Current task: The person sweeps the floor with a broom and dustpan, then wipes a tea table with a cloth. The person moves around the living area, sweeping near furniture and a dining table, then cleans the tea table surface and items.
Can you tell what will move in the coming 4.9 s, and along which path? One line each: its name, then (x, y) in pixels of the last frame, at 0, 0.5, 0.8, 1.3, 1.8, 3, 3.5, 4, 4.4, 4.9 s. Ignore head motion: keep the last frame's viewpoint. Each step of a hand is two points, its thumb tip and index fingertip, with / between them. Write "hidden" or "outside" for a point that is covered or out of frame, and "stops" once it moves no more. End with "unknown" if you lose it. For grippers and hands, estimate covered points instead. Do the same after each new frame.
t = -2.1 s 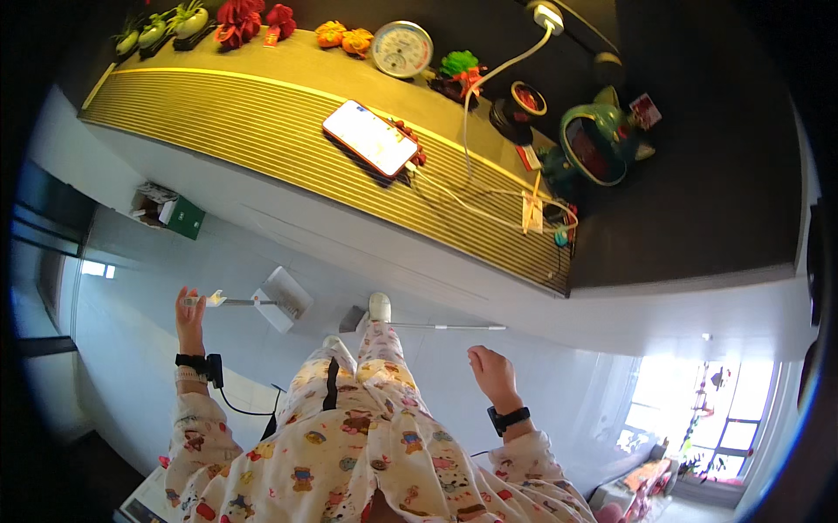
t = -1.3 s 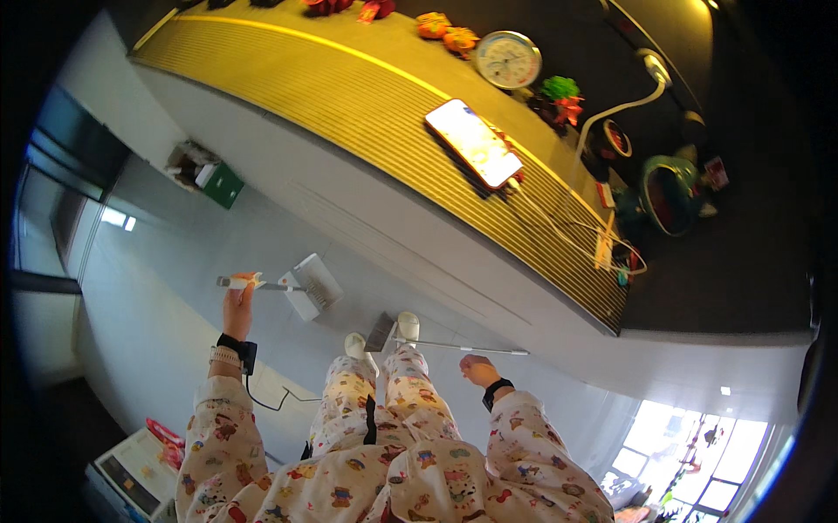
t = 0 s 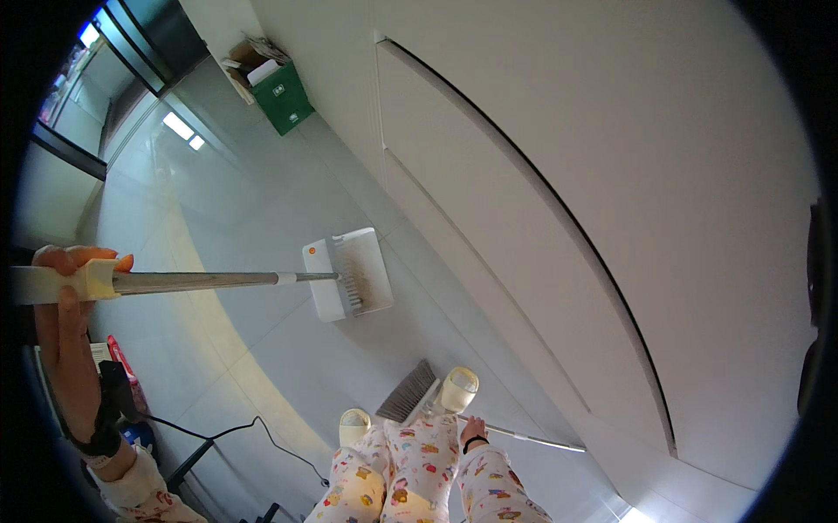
white long-handled dustpan: (343, 275) (259, 290) (204, 348) (222, 373) (234, 402) (113, 417) (244, 404) (465, 392) (448, 335) (416, 304)
white broom with grey bristles: (461, 418) (454, 394) (499, 427) (449, 520) outside (365, 508) outside outside (662, 472) (545, 357)
left hand: (65, 300)/(67, 260) (105, 303)/(113, 292) (184, 396)/(183, 376) (285, 460)/(285, 436) (211, 410)/(223, 392) (58, 359)/(66, 357) (186, 346)/(202, 345) (419, 472)/(441, 433) (459, 444)/(487, 429) (486, 443)/(489, 405)
right hand: (466, 428)/(470, 420) (468, 427)/(479, 423) (498, 480)/(504, 475) outside outside outside outside outside/(465, 512) (620, 513)/(476, 442) (691, 489)/(646, 448)

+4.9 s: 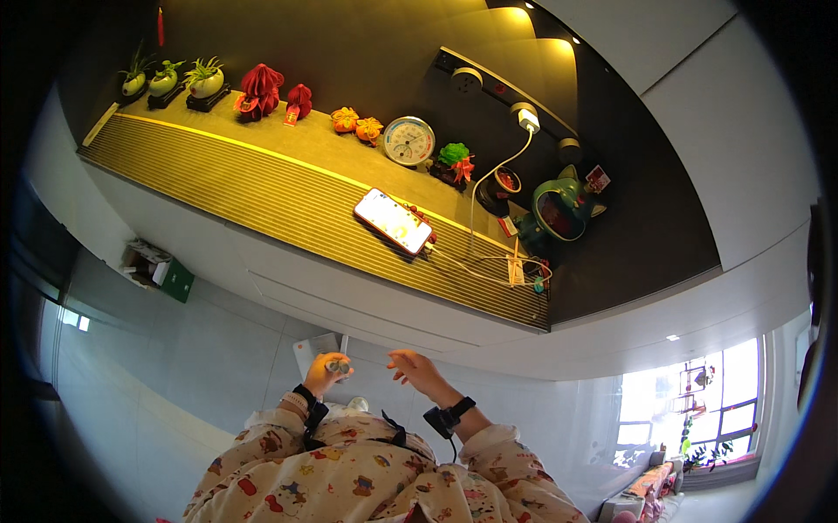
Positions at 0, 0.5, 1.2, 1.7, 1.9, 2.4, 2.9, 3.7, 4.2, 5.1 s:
white long-handled dustpan: (316, 353) (320, 352) (338, 368) (334, 363) (331, 364) (345, 372) (404, 394) (486, 415) (506, 416) (561, 417)
white broom with grey bristles: (344, 348) (347, 352) (384, 392) (437, 406) (452, 411) (426, 418) (514, 440) (518, 424) (561, 439) (581, 419)
left hand: (352, 374)/(348, 366) (354, 381)/(357, 376) (324, 368)/(326, 359) (300, 352)/(301, 341) (294, 353)/(295, 342) (306, 352)/(306, 341) (368, 366)/(367, 355) (463, 387)/(461, 378) (499, 392)/(498, 384) (557, 390)/(556, 384)
right hand: (393, 356)/(387, 353) (360, 362)/(344, 373) (416, 438)/(410, 439) (454, 458)/(447, 459) (445, 454)/(440, 455) (440, 477)/(435, 482) (518, 480)/(515, 482) (512, 465)/(509, 468) (556, 475)/(553, 477) (578, 445)/(576, 446)

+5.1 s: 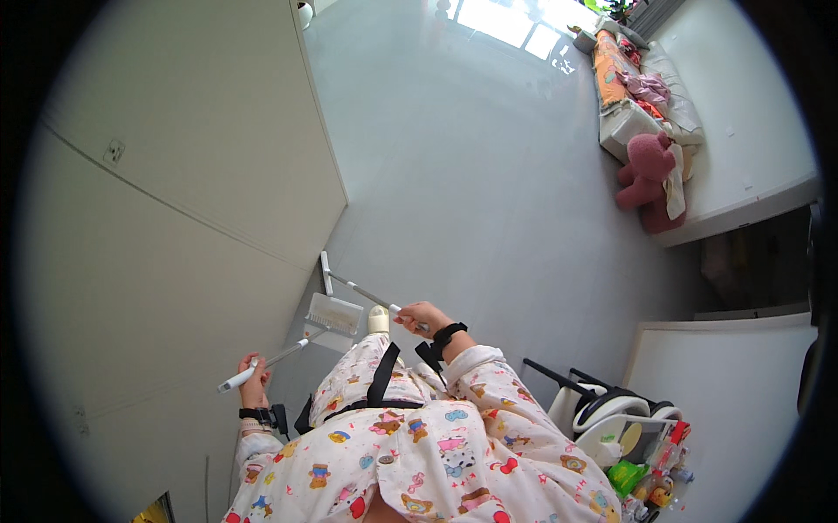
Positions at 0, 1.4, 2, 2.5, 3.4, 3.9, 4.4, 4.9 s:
white long-handled dustpan: (331, 322) (428, 205) (456, 180) (453, 182) (431, 184) (417, 186) (442, 181) (512, 184)
white broom with grey bristles: (351, 285) (516, 209) (502, 213) (467, 204) (478, 184) (460, 200) (542, 278) (583, 294)
left hand: (262, 359)/(255, 354) (393, 201)/(391, 195) (452, 168)/(450, 165) (463, 169)/(460, 167) (420, 169)/(419, 166) (400, 168)/(399, 165) (428, 160)/(428, 157) (491, 165)/(494, 160)
right hand: (401, 308)/(400, 313) (544, 275)/(541, 272) (510, 278)/(513, 272) (476, 263)/(472, 261) (480, 242)/(481, 244) (483, 268)/(480, 269) (525, 321)/(518, 324) (556, 314)/(550, 319)

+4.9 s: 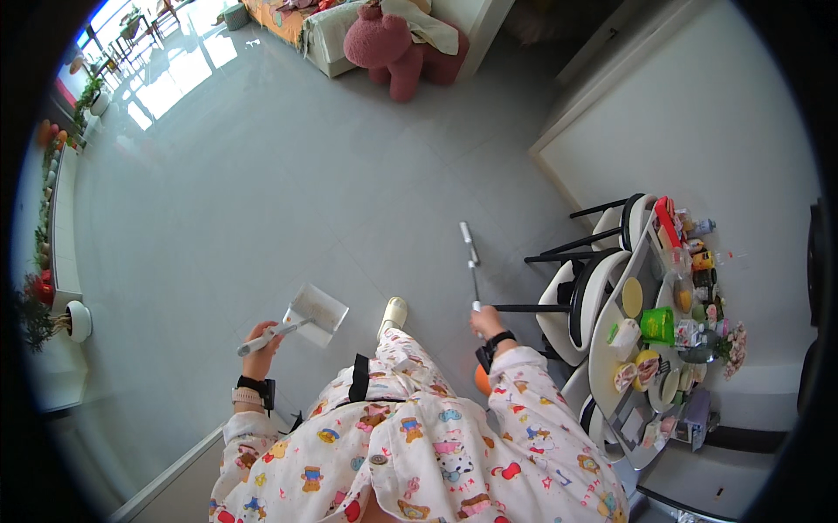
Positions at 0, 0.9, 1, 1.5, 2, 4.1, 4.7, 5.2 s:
white long-handled dustpan: (313, 316) (372, 244) (372, 247) (358, 246) (349, 248) (445, 247) (463, 283) (462, 254)
white broom with grey bristles: (473, 265) (407, 240) (395, 249) (390, 247) (444, 257) (539, 387) (555, 388) (553, 381)
left hand: (282, 336)/(277, 326) (375, 232)/(371, 224) (378, 230)/(373, 222) (357, 236)/(354, 228) (330, 242)/(330, 233) (442, 141)/(444, 135) (437, 177)/(438, 169) (400, 191)/(402, 180)
right hand: (471, 314)/(472, 322) (428, 304)/(431, 311) (427, 314)/(428, 320) (409, 312)/(409, 310) (460, 333)/(455, 343) (510, 394)/(505, 395) (529, 397)/(524, 398) (545, 378)/(541, 377)

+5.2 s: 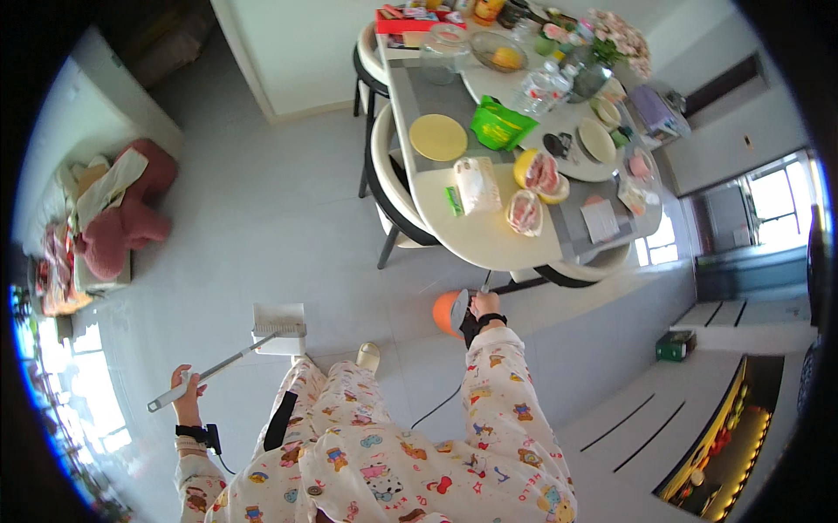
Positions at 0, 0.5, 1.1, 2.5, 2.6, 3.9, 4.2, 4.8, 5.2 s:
white long-handled dustpan: (278, 329) (256, 352) (244, 361) (223, 377) (222, 378) (223, 381) (221, 390) stops
white broom with grey bristles: (486, 281) (480, 294) (387, 333) (323, 343) (305, 346) (259, 324) (272, 298) (232, 362) (240, 376)
left hand: (195, 376)/(189, 368) (197, 383)/(192, 376) (220, 388)/(215, 381) (211, 404)/(207, 398) (212, 406)/(207, 400) (224, 388)/(221, 381) (222, 397)/(217, 392) stops
right hand: (475, 289)/(471, 291) (506, 340)/(510, 343) (452, 377)/(454, 373) (351, 389)/(357, 392) (350, 400)/(361, 403) (318, 377)/(334, 374) (307, 349)/(320, 349) (291, 400)/(302, 395) (297, 401)/(311, 397)

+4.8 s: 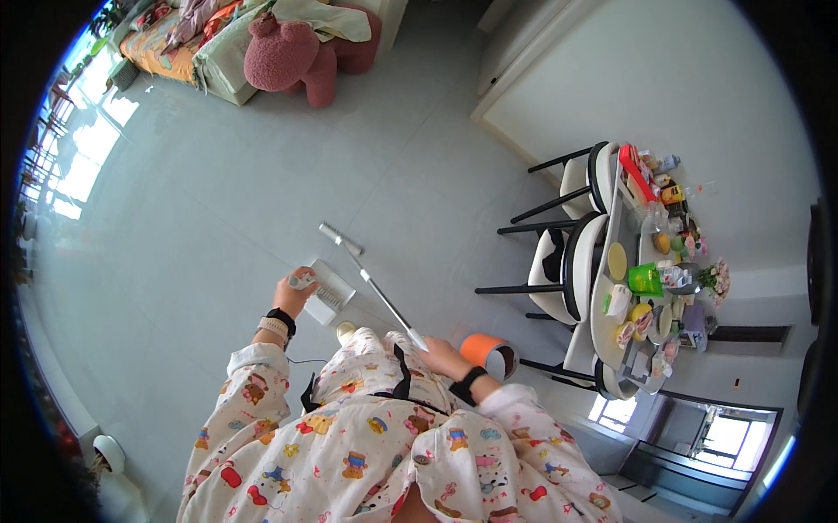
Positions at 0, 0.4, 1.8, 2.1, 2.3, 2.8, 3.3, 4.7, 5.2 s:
white long-handled dustpan: (325, 292) (327, 293) (377, 152) (383, 139) (386, 136) (378, 136) (372, 139) (374, 143) (358, 149)
white broom with grey bristles: (365, 275) (362, 293) (516, 247) (493, 194) (497, 182) (493, 160) (554, 166) (491, 117) (427, 116)
left hand: (317, 287)/(313, 276) (312, 287)/(308, 278) (297, 147)/(290, 142) (319, 130)/(317, 124) (321, 127)/(319, 119) (317, 135)/(314, 127) (303, 132)/(295, 128) (356, 159)/(348, 156) (364, 161)/(353, 157)
right hand: (416, 350)/(422, 351) (422, 354)/(429, 358) (487, 278)/(488, 283) (486, 248)/(489, 254) (500, 246)/(503, 251) (485, 198)/(490, 203) (537, 189)/(540, 192) (512, 152)/(518, 153) (450, 151)/(455, 146)

